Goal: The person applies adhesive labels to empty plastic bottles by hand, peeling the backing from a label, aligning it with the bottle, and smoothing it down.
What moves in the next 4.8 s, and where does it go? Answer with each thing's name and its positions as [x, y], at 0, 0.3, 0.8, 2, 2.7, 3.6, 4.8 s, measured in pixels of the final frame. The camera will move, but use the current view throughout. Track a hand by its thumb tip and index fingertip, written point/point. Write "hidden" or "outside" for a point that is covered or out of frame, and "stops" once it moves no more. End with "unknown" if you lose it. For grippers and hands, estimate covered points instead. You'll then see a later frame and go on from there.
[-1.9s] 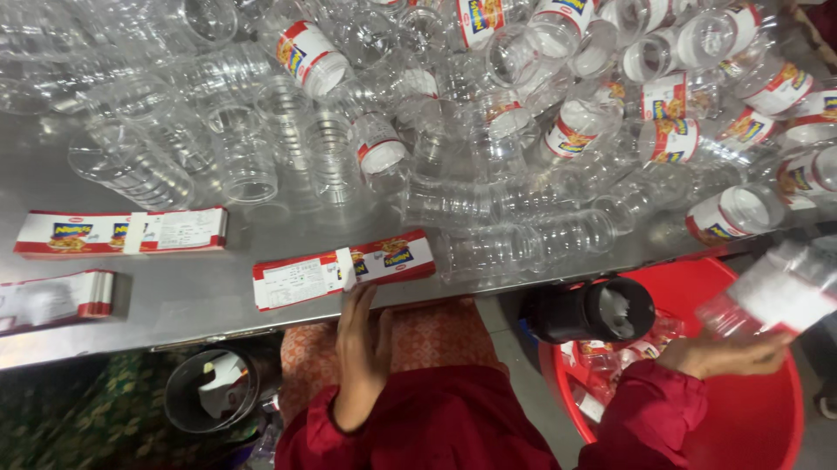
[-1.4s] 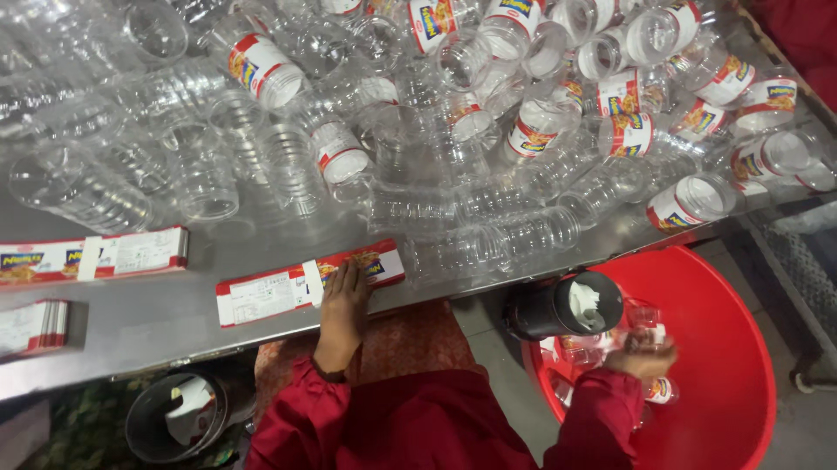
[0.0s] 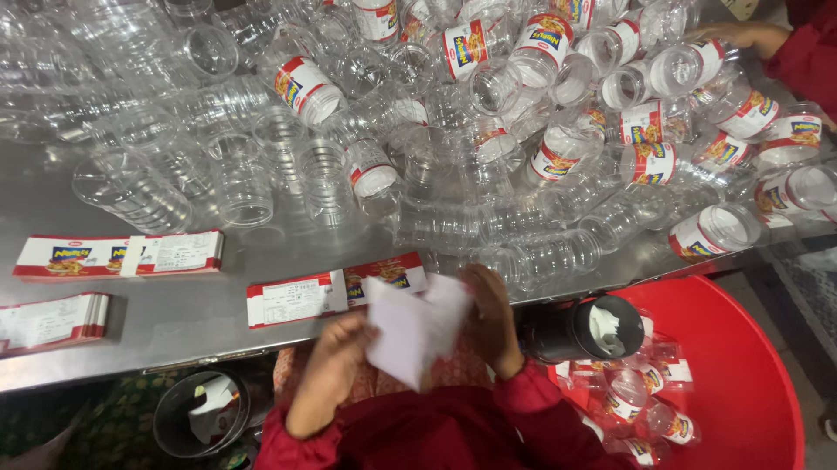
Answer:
adhesive label with white backing: [413, 326] [418, 366] [405, 380] [311, 349] [402, 327] [389, 338] [390, 343]
left hand: [371, 326]/[380, 323] [399, 379]/[397, 374] [403, 380]/[407, 370] [274, 376]/[240, 340] [408, 373]/[385, 314] [406, 385]/[388, 338] [413, 392]/[386, 337]
right hand: [466, 298]/[458, 273] [446, 336]/[430, 309] [412, 373]/[410, 354] [421, 363]/[415, 337] [414, 379]/[429, 371] [417, 387]/[416, 367] [420, 397]/[418, 377]

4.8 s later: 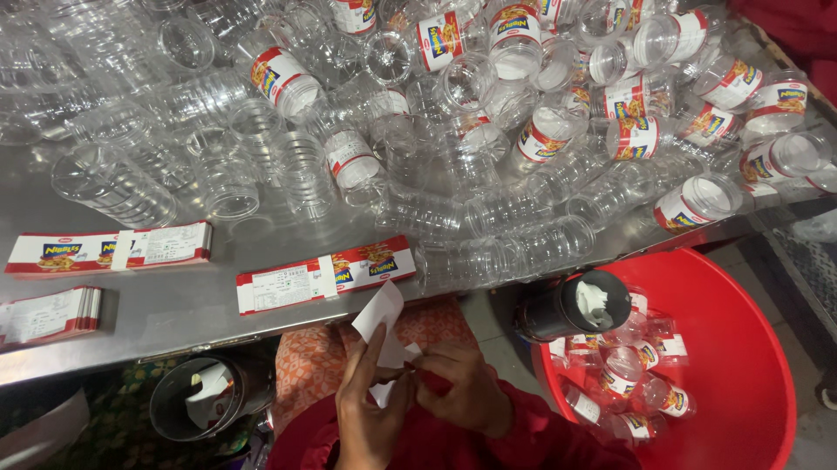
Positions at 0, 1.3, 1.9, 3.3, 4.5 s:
left hand: [409, 377]/[380, 323] [412, 378]/[382, 326] [407, 377]/[375, 328] [402, 375]/[367, 326] [392, 368]/[352, 319]
right hand: [417, 381]/[413, 362] [418, 372]/[419, 362] [426, 367]/[426, 359] [417, 379]/[417, 361] [463, 340]/[457, 338]

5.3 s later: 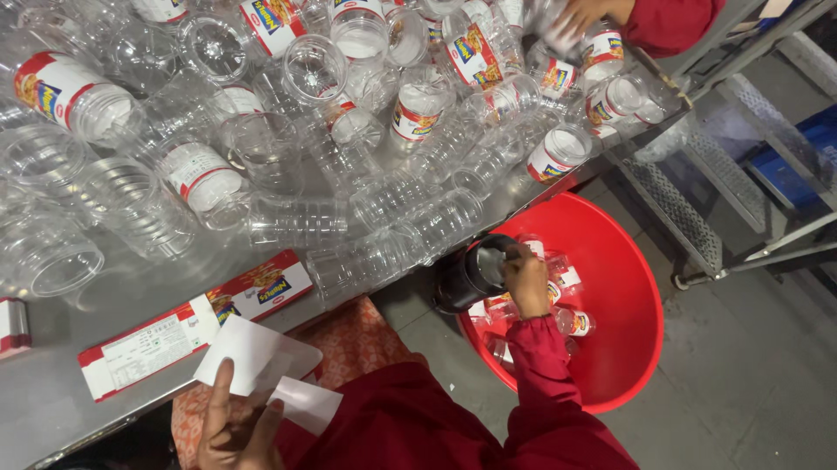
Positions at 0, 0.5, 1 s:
adhesive label with white backing: [268, 366] [317, 379] [377, 423]
left hand: [278, 411]/[231, 367] [276, 418]/[269, 359] [320, 467]/[358, 427]
right hand: [508, 266]/[508, 253] [425, 324]/[411, 326] [367, 406]/[349, 404]

